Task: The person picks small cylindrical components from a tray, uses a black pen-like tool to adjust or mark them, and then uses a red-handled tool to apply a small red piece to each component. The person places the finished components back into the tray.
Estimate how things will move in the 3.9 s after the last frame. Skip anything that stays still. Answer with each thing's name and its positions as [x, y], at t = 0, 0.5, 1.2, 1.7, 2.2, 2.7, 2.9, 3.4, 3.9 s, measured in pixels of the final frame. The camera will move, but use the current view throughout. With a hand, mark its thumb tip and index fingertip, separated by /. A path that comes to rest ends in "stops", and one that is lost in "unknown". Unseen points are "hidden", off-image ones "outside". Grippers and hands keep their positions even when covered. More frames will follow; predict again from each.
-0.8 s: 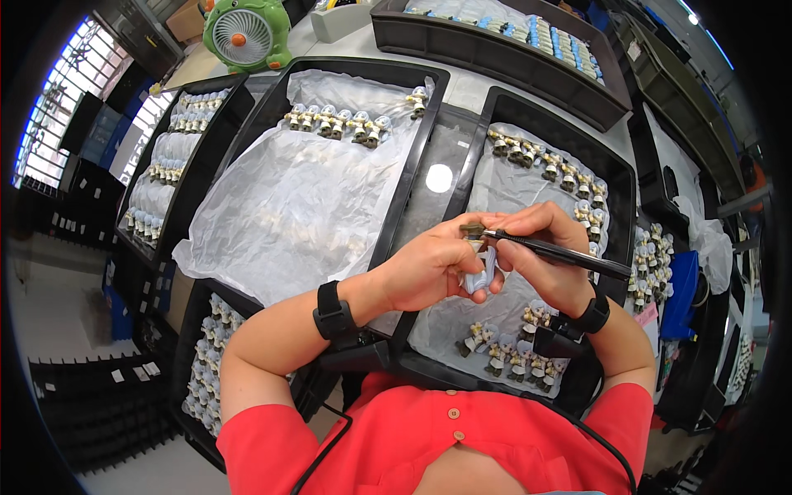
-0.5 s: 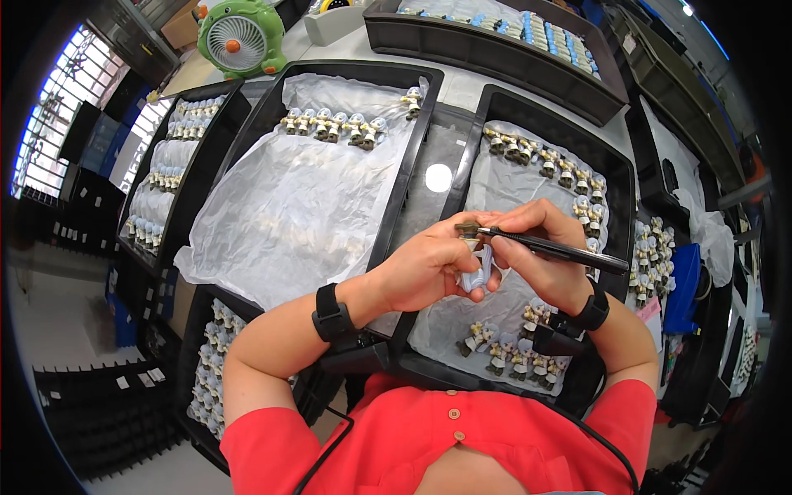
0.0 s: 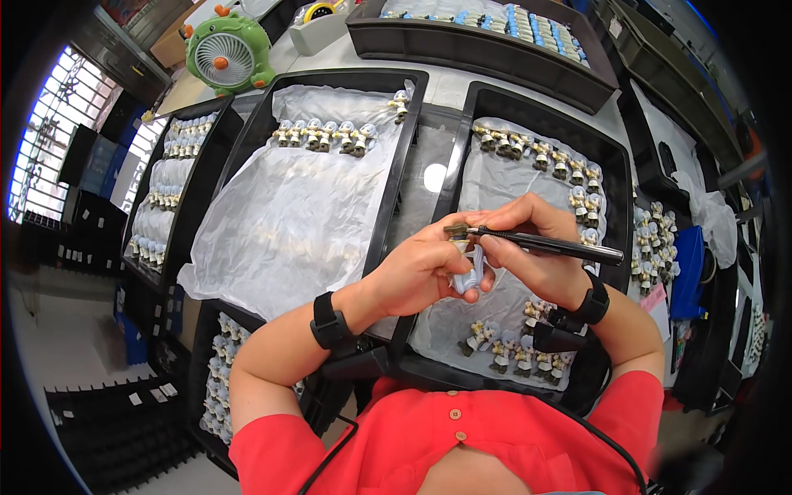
small white and blue figurine: [464, 257] [463, 258] [440, 243] [427, 226] [421, 226] [421, 230] [424, 225] [452, 231] [458, 232]
black pen-like tool: [548, 244] [551, 241] [479, 207] stops
red-handled brush: hidden hidden hidden hidden hidden hidden hidden [734, 212] [546, 182]
left hand: [461, 267]/[498, 219] [460, 269]/[493, 218] [441, 248]/[477, 202] [427, 233]/[458, 193] [420, 232]/[452, 193] [419, 231]/[451, 193] [426, 234]/[454, 191] [456, 243]/[480, 202] [461, 243]/[485, 202]
right hand: [490, 242]/[494, 229] [494, 235]/[496, 225] [599, 230]/[588, 231] [672, 347]/[670, 348] [664, 344]/[661, 345] [599, 234]/[601, 229] [596, 229]/[593, 227] [717, 213]/[715, 203] [509, 195]/[513, 186]

